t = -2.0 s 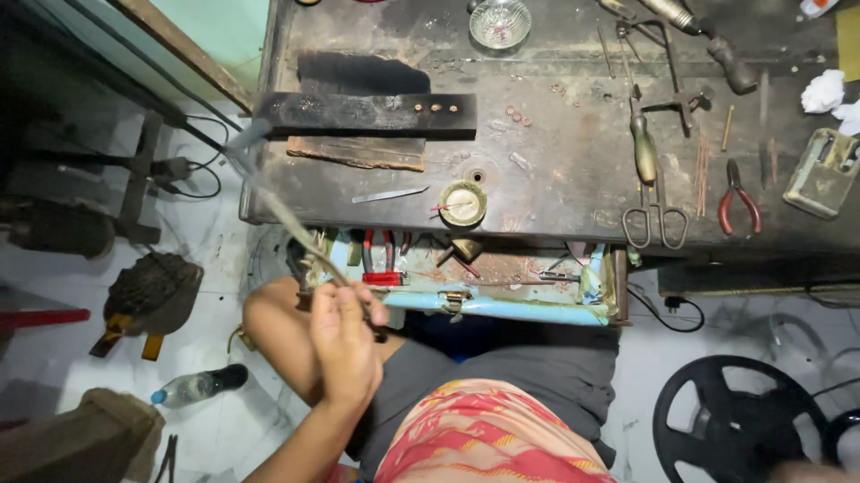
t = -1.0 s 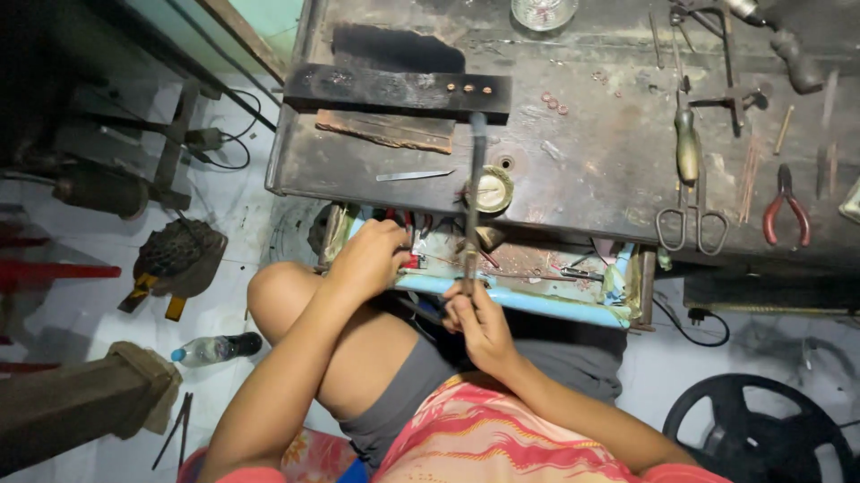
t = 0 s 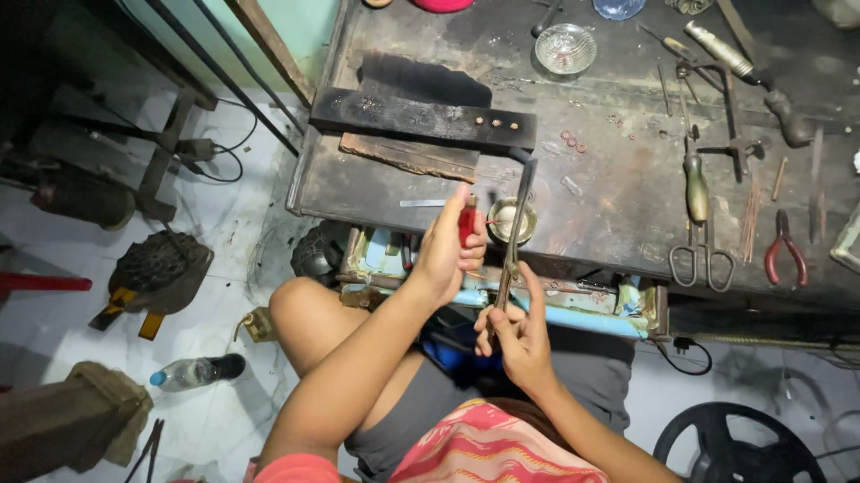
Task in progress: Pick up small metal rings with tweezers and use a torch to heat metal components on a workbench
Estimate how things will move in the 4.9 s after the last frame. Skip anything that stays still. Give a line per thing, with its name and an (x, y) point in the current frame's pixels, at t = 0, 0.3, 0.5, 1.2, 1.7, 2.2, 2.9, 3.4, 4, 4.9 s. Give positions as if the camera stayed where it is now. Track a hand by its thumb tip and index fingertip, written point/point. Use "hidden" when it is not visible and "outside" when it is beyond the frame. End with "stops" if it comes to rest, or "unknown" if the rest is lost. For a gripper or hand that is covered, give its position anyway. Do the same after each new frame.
metal gas torch: (515, 239) (510, 241) (507, 238) (483, 220) (447, 203) (466, 190) (442, 186) (454, 187) (436, 172) (431, 171)
red lighter: (468, 223) (493, 197) (494, 185) hidden hidden (402, 249) hidden hidden hidden hidden
left hand: (465, 186)/(480, 230) (484, 168)/(500, 199) (482, 155)/(497, 190) (448, 269)/(438, 253) (432, 256)/(429, 227) (445, 242)/(447, 215) (432, 243)/(425, 215) (439, 240)/(434, 213) (425, 238)/(419, 211) (422, 236)/(416, 209)
right hand: (496, 312)/(515, 273) (493, 319)/(519, 275) (491, 316)/(516, 271) (467, 291)/(490, 241) (527, 288)/(528, 251) (564, 270)/(556, 261) (571, 267)/(564, 262) (513, 318)/(521, 307) (524, 327)/(522, 292) (502, 347)/(521, 326)

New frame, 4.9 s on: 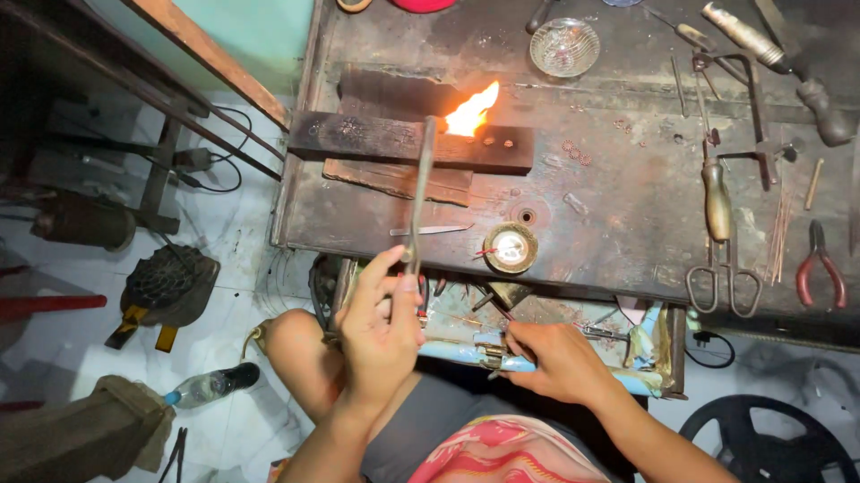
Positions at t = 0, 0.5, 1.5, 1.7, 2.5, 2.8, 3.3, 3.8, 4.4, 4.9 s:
metal gas torch: (418, 212) (424, 215) (454, 224) (429, 209) (428, 213) (455, 226) (451, 219) (450, 216) (444, 225) (459, 231)
left hand: (411, 285)/(404, 255) (416, 290)/(410, 258) (434, 296)/(430, 264) (419, 283)/(413, 252) (420, 287)/(415, 253) (437, 296)/(435, 264) (436, 294)/(433, 261) (435, 293)/(432, 260) (434, 299)/(429, 267) (437, 300)/(439, 265)
right hand: (508, 379)/(527, 358) (517, 358)/(530, 340) (560, 287)/(585, 313) stops

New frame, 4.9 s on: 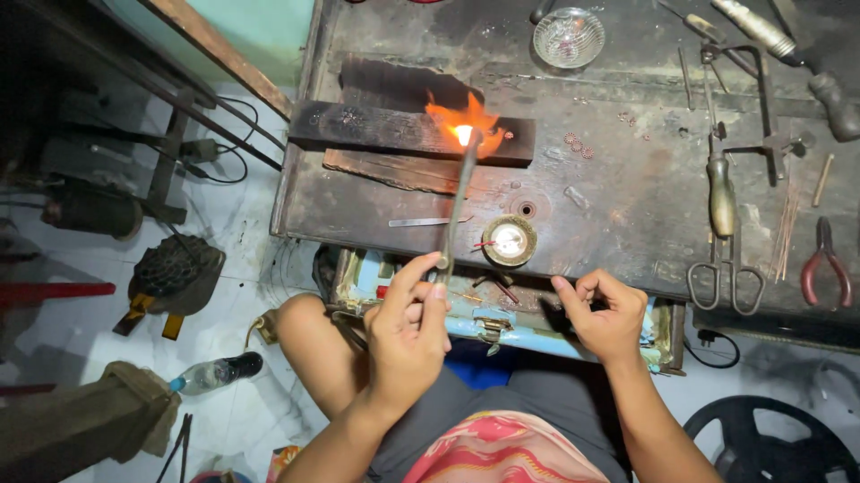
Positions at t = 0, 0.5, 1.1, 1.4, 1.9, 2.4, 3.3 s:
metal gas torch: (456, 219) (456, 211) (431, 203) (450, 205) (438, 205) (425, 203) (439, 218)
left hand: (432, 287)/(434, 253) (434, 281)/(436, 249) (421, 279)/(418, 246) (431, 281)/(431, 248) (423, 280)/(422, 248) (412, 277)/(413, 245) (420, 283)/(421, 253)

